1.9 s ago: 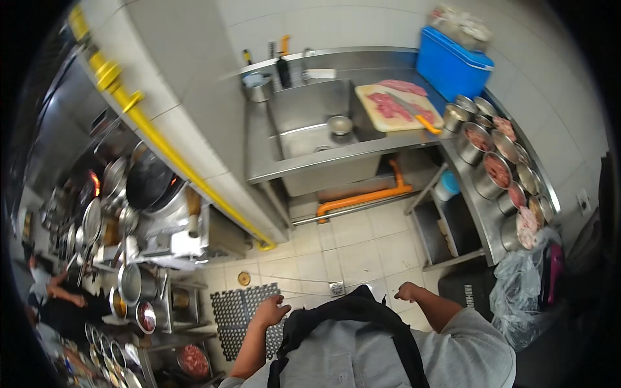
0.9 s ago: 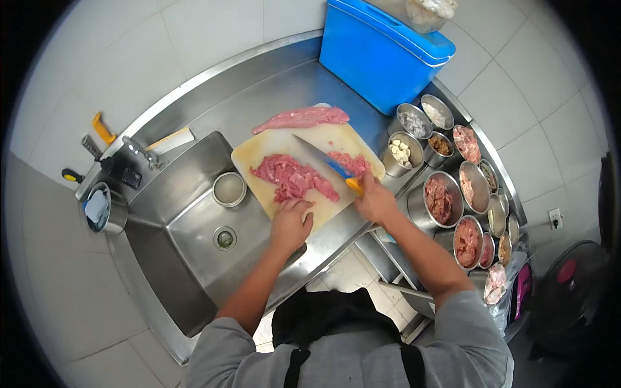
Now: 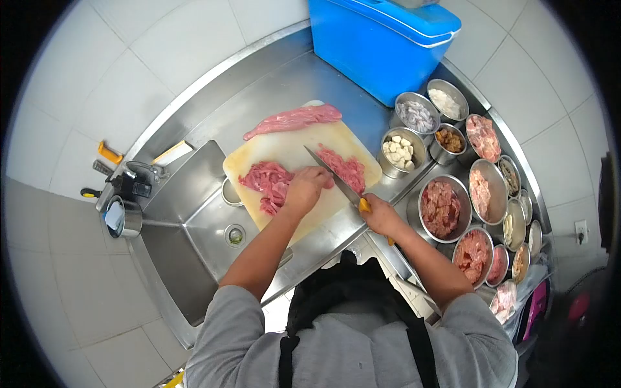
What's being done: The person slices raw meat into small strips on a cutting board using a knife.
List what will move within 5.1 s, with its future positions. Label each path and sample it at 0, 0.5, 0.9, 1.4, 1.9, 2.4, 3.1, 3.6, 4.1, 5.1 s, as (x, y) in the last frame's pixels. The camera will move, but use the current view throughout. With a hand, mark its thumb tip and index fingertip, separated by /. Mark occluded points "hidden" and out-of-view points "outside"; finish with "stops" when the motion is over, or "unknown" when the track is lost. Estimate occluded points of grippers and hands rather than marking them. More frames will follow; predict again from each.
kitchen knife with orange handle: (346, 189) (353, 199) (330, 182) (333, 185) (356, 183) (357, 201) (345, 202) (344, 203) (334, 194) (342, 206)
left hand: (319, 185)/(326, 179) (324, 189)/(325, 185) (327, 194)/(326, 189) (321, 188)/(321, 186) (315, 163)/(313, 161) (321, 192)/(325, 186) (324, 191)/(325, 188) (321, 190)/(321, 187) (319, 189)/(320, 186) (317, 193)/(317, 191)
right hand: (361, 208)/(365, 199) (369, 220)/(375, 216) (349, 201)/(351, 198) (349, 202)/(351, 200) (366, 200)/(370, 198) (370, 217)/(376, 215) (364, 218)/(366, 216) (360, 219)/(360, 215) (355, 213)/(355, 209) (363, 221)/(363, 217)

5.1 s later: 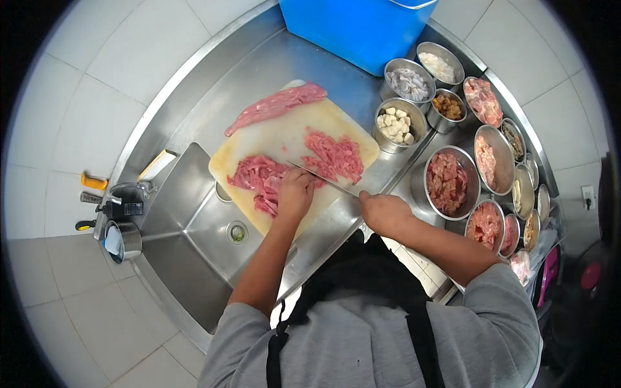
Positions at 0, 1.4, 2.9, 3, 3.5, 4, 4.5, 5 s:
kitchen knife with orange handle: (342, 188) (327, 189) (316, 192) (306, 182) (311, 189) (325, 182) (329, 171) (330, 170)
left hand: (312, 182)/(312, 179) (306, 185)/(307, 183) (299, 188)/(300, 186) (299, 187)/(299, 186) (299, 188)/(299, 186) (282, 180)/(278, 174) (279, 167)/(274, 163) (303, 180)/(300, 176)
right hand: (366, 207)/(366, 202) (349, 206)/(350, 202) (335, 212)/(336, 207) (327, 204)/(328, 199) (331, 208)/(330, 203) (339, 201)/(344, 201) (340, 186)/(347, 187) (341, 186)/(349, 186)

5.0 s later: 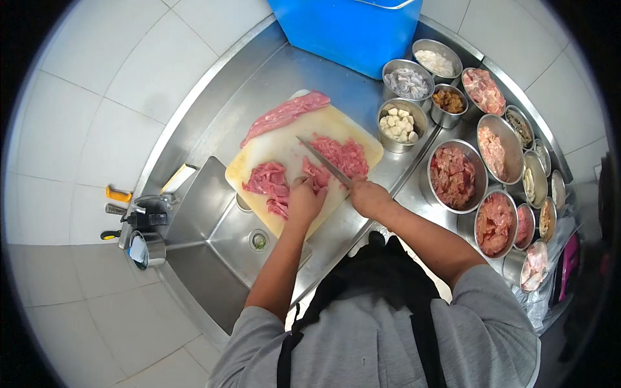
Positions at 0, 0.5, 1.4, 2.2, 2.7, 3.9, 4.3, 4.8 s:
kitchen knife with orange handle: (338, 174) (338, 179) (331, 173) (346, 201) (332, 198) (323, 224) (343, 209) (342, 216)
bunch of raw meat slices: (271, 186) (271, 183) (287, 212) (287, 212) (287, 212) (292, 220) (281, 209) (283, 212)
pile of thin raw meat strips: (343, 156) (343, 156) (343, 156) (343, 156) (343, 156) (343, 156) (342, 193) (326, 197)
left hand: (313, 184)/(311, 181) (317, 174)/(317, 171) (262, 181)/(254, 177) (287, 224)/(281, 218) (332, 212)/(333, 207) (266, 219)/(263, 216) (292, 230)/(290, 226) (289, 212)/(290, 207)
right hand: (349, 188)/(357, 187) (359, 197)/(359, 190) (351, 187)/(352, 184) (372, 217)/(374, 212) (359, 217)/(361, 213) (334, 251)/(342, 242) (350, 240)/(361, 240) (349, 245)/(360, 246)

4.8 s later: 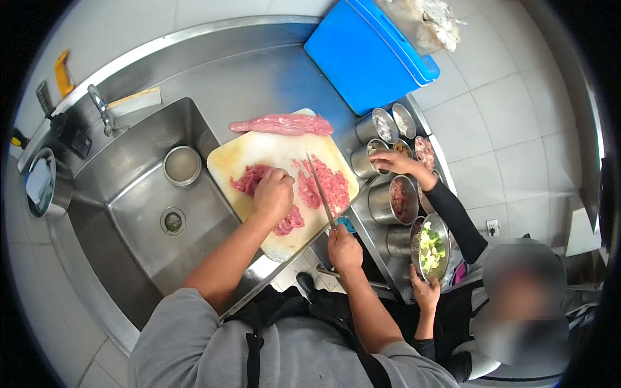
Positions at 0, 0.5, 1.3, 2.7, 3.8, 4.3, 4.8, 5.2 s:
kitchen knife with orange handle: (326, 206) (326, 208) (324, 205) (319, 200) (310, 206) (318, 201) (320, 201) (321, 210)
left hand: (288, 188)/(291, 183) (304, 193)/(304, 192) (302, 188)/(303, 188) (303, 204)/(303, 204) (297, 201)/(297, 200) (295, 216)/(295, 212) (311, 192)/(311, 193) (296, 197)/(296, 196)
right hand: (331, 232)/(336, 235) (333, 232)/(339, 234) (332, 223)/(338, 223) (326, 218)/(331, 218) (318, 225)/(323, 226) (324, 222)/(329, 222) (325, 220)/(330, 221) (331, 229)/(336, 228)

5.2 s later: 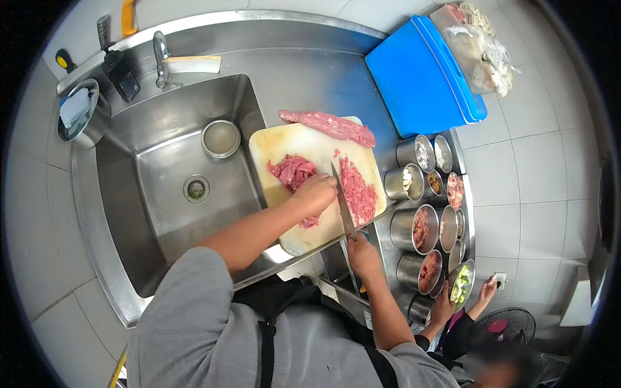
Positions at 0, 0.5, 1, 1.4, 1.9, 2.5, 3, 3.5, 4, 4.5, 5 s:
kitchen knife with orange handle: (346, 216) (342, 221) (337, 213) (336, 213) (341, 216) (343, 205) (344, 205) (345, 203) (341, 203) (335, 205) (330, 212)
bunch of raw meat slices: (294, 174) (294, 174) (294, 174) (294, 174) (294, 174) (290, 169) (283, 151) (290, 158) (290, 159) (290, 155) (291, 153)
left hand: (326, 197)/(326, 197) (330, 189)/(331, 188) (325, 191)/(324, 189) (330, 194)/(333, 192) (314, 222)/(312, 215) (335, 180)/(336, 179) (326, 152)/(332, 152) (317, 181)/(317, 177) (317, 179)/(316, 175) (316, 185)/(318, 179) (312, 183)/(312, 181)
right hand: (351, 237)/(356, 238) (346, 238)/(349, 240) (339, 233)/(344, 236) (339, 233)/(342, 233) (336, 229)/(342, 231) (342, 222)/(348, 228) (342, 222)/(347, 227) (349, 223)/(354, 226) (344, 223)/(350, 225) (342, 224)/(347, 225) (338, 232)/(342, 232)

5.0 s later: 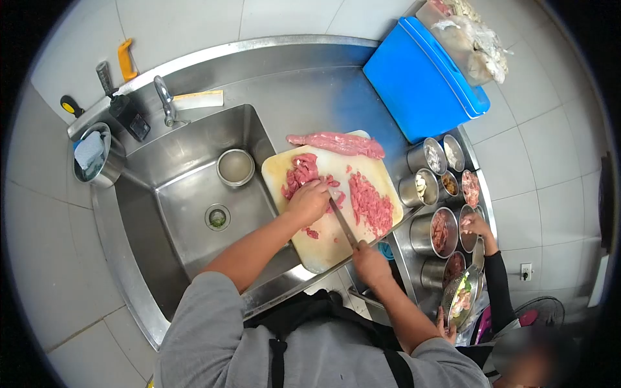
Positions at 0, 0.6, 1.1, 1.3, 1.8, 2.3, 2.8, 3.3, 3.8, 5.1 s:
kitchen knife with orange handle: (346, 228) (367, 223) (360, 220) (342, 223) (369, 218) (357, 200) (364, 212) stops
left hand: (326, 202)/(325, 200) (336, 183)/(338, 182) (327, 181)/(327, 181) (324, 189)/(325, 189) (344, 181)/(349, 179) (343, 201)/(349, 190) (378, 218)/(380, 198) (426, 192)/(429, 176) (444, 202)/(446, 188) unknown
right hand: (356, 247)/(360, 246) (367, 243)/(372, 246) (361, 240)/(365, 244) (348, 247)/(350, 253) (369, 237)/(374, 243) (358, 230)/(366, 222) (435, 286)/(434, 286) (469, 278)/(468, 279) (462, 289)/(462, 287) (461, 286)/(459, 287)

